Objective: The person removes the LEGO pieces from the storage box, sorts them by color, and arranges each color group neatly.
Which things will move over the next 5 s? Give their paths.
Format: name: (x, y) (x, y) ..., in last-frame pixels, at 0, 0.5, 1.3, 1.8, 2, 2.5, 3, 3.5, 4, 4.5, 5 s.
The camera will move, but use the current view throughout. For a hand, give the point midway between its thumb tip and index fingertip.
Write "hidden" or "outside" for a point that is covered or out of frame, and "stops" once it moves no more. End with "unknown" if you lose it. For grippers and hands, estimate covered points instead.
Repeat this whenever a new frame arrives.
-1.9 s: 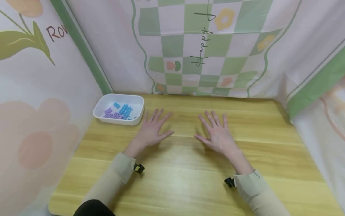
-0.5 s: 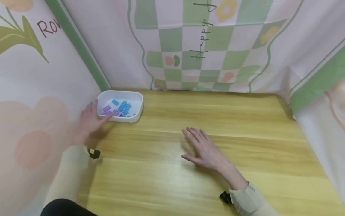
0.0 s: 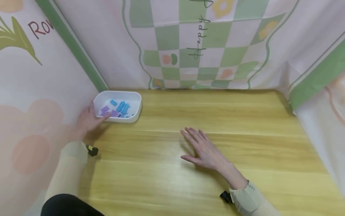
white plastic storage box: (118, 106) (118, 108) (122, 116) (123, 118) (123, 119) (123, 120) (124, 123) (127, 125) (130, 128) (134, 131) (138, 134)
left hand: (108, 106) (108, 110) (111, 118) (112, 121) (112, 122) (112, 123) (113, 126) (115, 130) (119, 132) (122, 136) (126, 139)
right hand: (188, 143) (185, 142) (182, 141) (182, 142) (183, 142) (184, 143) (183, 145) (180, 143) (177, 144) (172, 139) (169, 138)

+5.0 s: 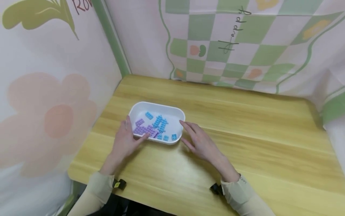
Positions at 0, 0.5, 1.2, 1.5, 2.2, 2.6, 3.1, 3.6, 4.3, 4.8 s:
right hand: (187, 130) (183, 133) (178, 131) (175, 130) (172, 130) (171, 129) (172, 129) (172, 130) (172, 131) (171, 129)

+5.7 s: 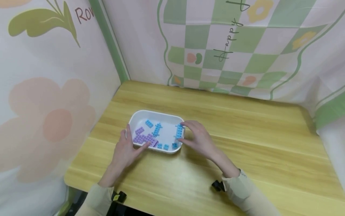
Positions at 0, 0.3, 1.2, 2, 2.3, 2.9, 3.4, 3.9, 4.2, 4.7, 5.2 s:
long blue LEGO piece with axles: (180, 132) (189, 133) (205, 129) stops
right hand: (187, 132) (196, 133) (214, 129) (214, 123) (202, 121) (174, 125) (166, 129) (164, 130) (163, 129) (163, 130) (162, 131)

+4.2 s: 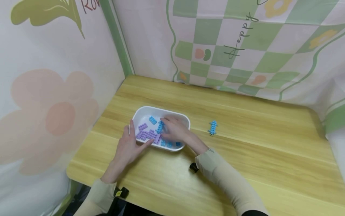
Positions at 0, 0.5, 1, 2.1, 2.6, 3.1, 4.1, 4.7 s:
long blue LEGO piece with axles: (161, 127) (161, 127) (160, 127) (177, 123) (196, 125) (220, 127) (223, 131) (223, 130)
right hand: (168, 126) (167, 127) (166, 128) (184, 124) (203, 126) (226, 127) (228, 129) (197, 118)

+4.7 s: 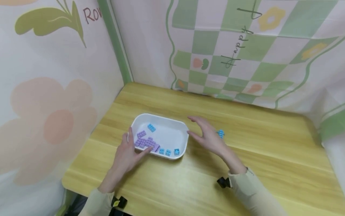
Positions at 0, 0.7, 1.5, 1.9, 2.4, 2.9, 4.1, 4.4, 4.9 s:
blue rectangular LEGO brick: (151, 128) (151, 128) (151, 128) (153, 131) (157, 134) (168, 132) (229, 136) (233, 139) (230, 140)
right hand: (195, 124) (165, 125) (158, 129) (159, 132) (162, 135) (174, 133) (234, 136) (238, 139) (236, 141)

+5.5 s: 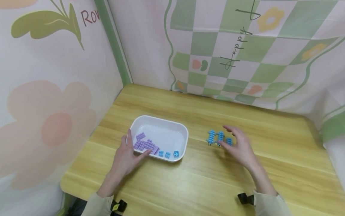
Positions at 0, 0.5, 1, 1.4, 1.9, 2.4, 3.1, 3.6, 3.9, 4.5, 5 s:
small blue square LEGO brick: (161, 154) (161, 154) (161, 154) (161, 154) (161, 151) (162, 149) (178, 134) (215, 136) (234, 141) stops
right hand: (228, 134) (198, 135) (170, 146) (167, 152) (167, 152) (168, 151) (182, 136) (219, 137) (238, 142) (240, 144) (238, 139)

